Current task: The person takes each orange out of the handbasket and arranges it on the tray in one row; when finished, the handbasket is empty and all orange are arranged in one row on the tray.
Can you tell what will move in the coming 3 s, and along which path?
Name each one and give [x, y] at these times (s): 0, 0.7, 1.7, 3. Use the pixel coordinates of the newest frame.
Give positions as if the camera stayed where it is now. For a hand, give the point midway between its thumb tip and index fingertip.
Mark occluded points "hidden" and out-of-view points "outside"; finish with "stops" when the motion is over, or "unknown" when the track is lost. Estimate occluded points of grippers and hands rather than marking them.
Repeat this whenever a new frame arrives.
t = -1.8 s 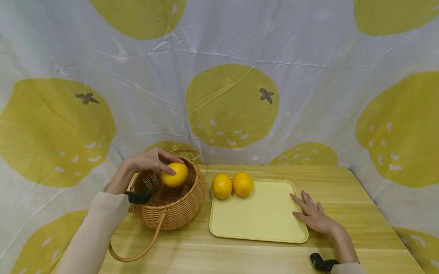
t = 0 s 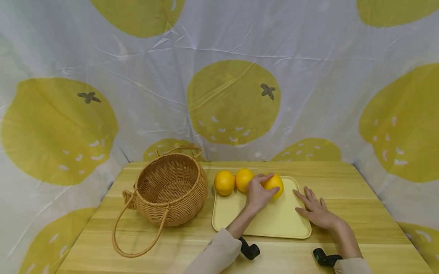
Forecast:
orange: [273, 186] [271, 185] [268, 182] [266, 181]
left hand: [273, 181] [270, 184] [266, 178] [263, 176]

